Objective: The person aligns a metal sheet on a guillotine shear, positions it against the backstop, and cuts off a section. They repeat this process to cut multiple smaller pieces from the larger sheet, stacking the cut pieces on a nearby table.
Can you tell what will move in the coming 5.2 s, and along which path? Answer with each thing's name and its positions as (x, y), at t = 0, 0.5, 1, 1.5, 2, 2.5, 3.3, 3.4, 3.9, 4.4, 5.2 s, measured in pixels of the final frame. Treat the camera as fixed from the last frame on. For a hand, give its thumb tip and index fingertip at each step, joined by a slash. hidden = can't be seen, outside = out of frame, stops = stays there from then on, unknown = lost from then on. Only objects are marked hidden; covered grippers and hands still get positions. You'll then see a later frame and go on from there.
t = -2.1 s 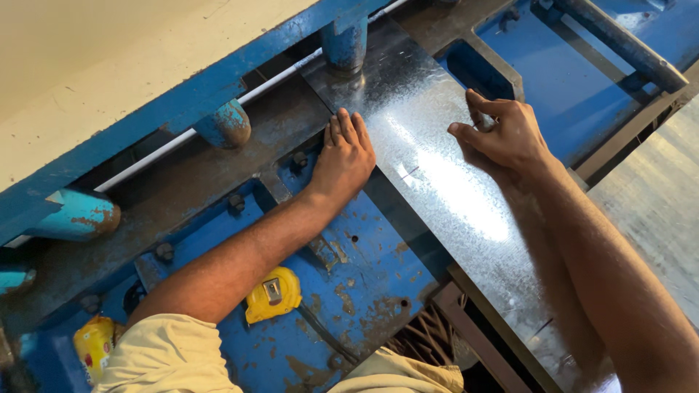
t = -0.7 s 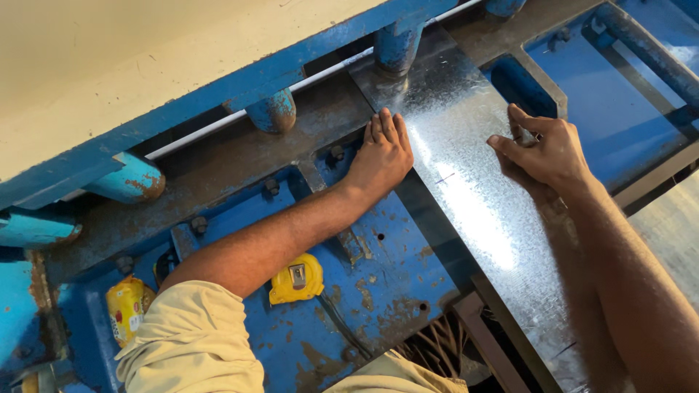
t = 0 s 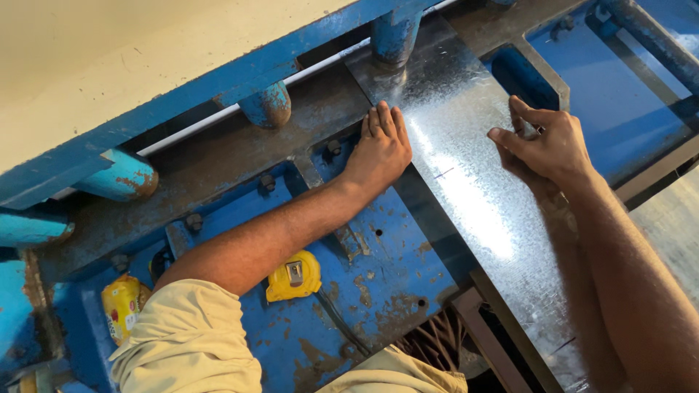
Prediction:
galvanized metal sheet strip: (481, 196) (484, 199) (480, 196) (479, 198) (483, 214) (488, 204) (508, 219) (508, 216) (497, 196) (486, 188) (484, 184)
left hand: (387, 134)/(393, 105) (391, 133)/(393, 103) (395, 140)/(398, 116) (393, 142)/(397, 118) (385, 150)/(391, 127) (412, 141)/(420, 117) (413, 157)/(413, 159) (409, 152)/(414, 146) (394, 139)/(390, 122) (387, 128)/(387, 107) (379, 126)/(384, 98)
right hand: (492, 136)/(515, 106) (493, 135)/(514, 108) (493, 135)/(515, 105) (490, 135)/(511, 105) (484, 139)/(505, 107) (484, 129)/(519, 88) (568, 191)/(570, 163) (560, 174)/(563, 153) (553, 204)/(568, 134) (561, 230)/(587, 172) (555, 217)/(579, 168)

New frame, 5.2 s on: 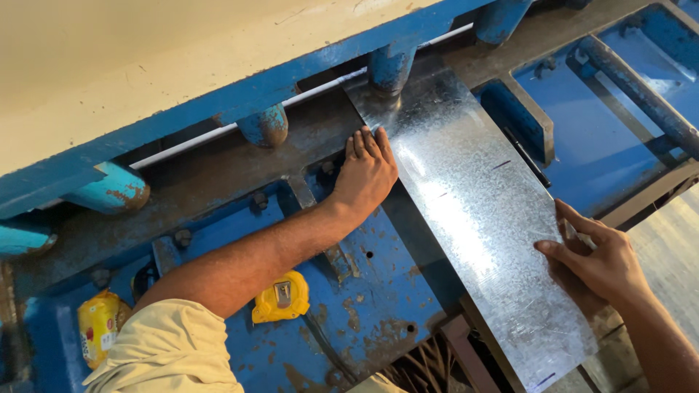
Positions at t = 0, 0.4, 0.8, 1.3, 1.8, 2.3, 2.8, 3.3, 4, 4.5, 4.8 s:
galvanized metal sheet strip: (472, 216) (470, 218) (469, 219) (468, 216) (469, 215) (464, 217) (469, 211) (469, 212) (464, 201) stops
left hand: (373, 154)/(379, 128) (373, 154)/(380, 128) (376, 157)/(377, 130) (375, 156)/(377, 128) (375, 157)/(377, 131) (376, 157)/(378, 129) (380, 160)/(381, 139) (385, 166)/(384, 145) stops
right hand: (539, 252)/(560, 206) (538, 252)/(560, 206) (538, 253)/(559, 205) (537, 253)/(556, 206) (539, 251)/(559, 204) (538, 248)/(560, 198) (551, 244)/(560, 202) (546, 237)/(555, 200) stops

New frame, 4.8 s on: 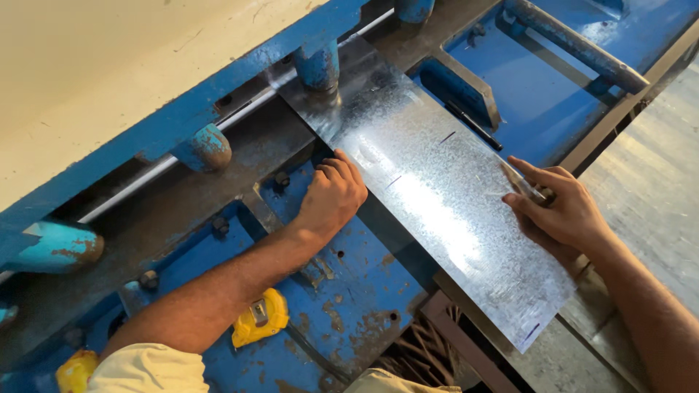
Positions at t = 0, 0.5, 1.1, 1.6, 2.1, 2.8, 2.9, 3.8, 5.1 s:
galvanized metal sheet strip: (426, 183) (390, 162) (379, 137) (372, 124) (367, 121) stops
left hand: (341, 166)/(336, 149) (339, 165)/(344, 148) (335, 163)/(328, 137) (329, 159)/(320, 128) stops
right hand: (511, 202)/(515, 163) (437, 144)/(448, 107) (449, 186)/(445, 140) (437, 168)/(438, 125) (431, 162)/(433, 119) (432, 163)/(433, 122) (432, 164)/(433, 123) (433, 159)/(433, 116) (434, 156)/(436, 113)

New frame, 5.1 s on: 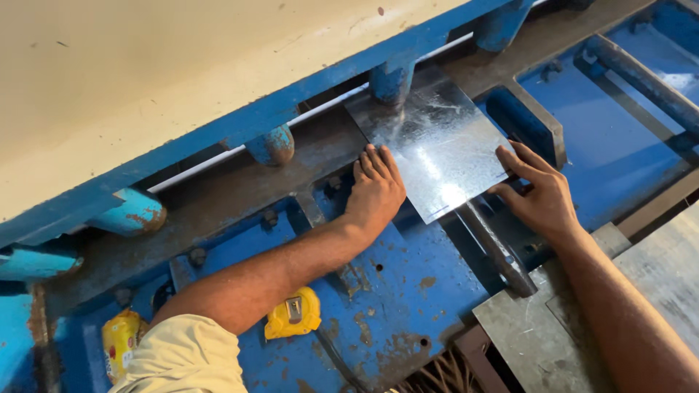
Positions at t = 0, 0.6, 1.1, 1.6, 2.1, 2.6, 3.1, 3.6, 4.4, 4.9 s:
galvanized metal sheet strip: (429, 142) (430, 143) (430, 145) (427, 144) (424, 145) (426, 140) (426, 140) (438, 143) (417, 161) (437, 162)
left hand: (382, 173)/(381, 146) (381, 172)/(381, 147) (383, 173)/(382, 148) (382, 176)/(380, 149) (380, 182)/(379, 156) (376, 181)/(381, 153) (378, 180)/(383, 154) (378, 178)/(385, 141) (379, 205)/(379, 188) (388, 181)/(389, 173)
right hand: (492, 189)/(501, 146) (491, 190)/(500, 148) (490, 190)/(501, 147) (489, 192)/(498, 148) (487, 190)/(495, 149) (487, 191)/(496, 148) (486, 192)/(496, 148) (490, 191)/(501, 171) (489, 216)/(504, 202) (477, 245)/(501, 236)

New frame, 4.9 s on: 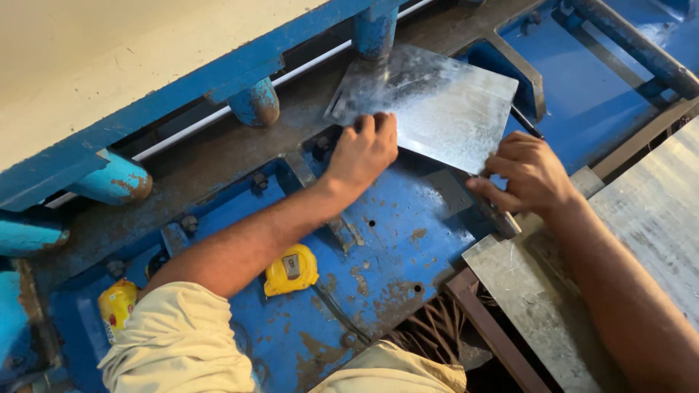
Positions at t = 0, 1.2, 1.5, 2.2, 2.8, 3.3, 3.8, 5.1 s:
galvanized metal sheet strip: (426, 106) (419, 85) (418, 84) stops
left hand: (376, 130)/(377, 121) (381, 117)/(375, 99) (379, 119)/(374, 101) (374, 122)/(379, 94) (375, 119)/(380, 91) (374, 119)/(379, 94) (376, 122)/(374, 101) (372, 120)/(370, 103)
right hand: (467, 187)/(489, 178) (490, 126)/(486, 94) (490, 123)/(485, 93) (485, 123)/(484, 93) stops

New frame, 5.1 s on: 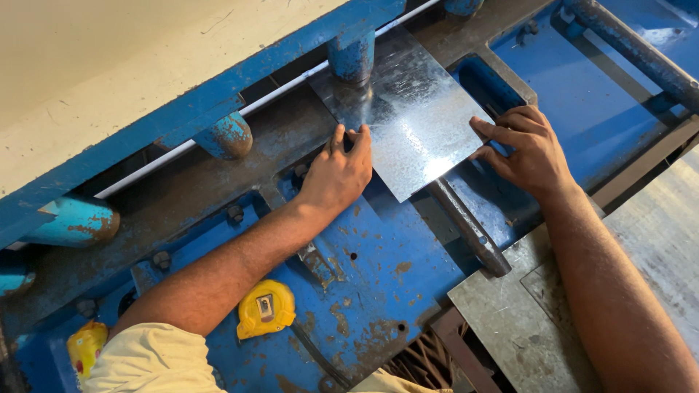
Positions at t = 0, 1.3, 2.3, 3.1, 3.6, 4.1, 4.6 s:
left hand: (355, 148)/(352, 132) (355, 149)/(358, 130) (355, 151)/(358, 131) (366, 158)/(374, 127) (373, 170)/(380, 156) (378, 149)/(375, 147) (383, 149)/(379, 146)
right hand: (477, 151)/(474, 122) (475, 151)/(474, 122) (473, 157)/(475, 123) (434, 154)/(447, 119) (539, 193)/(559, 190) outside outside

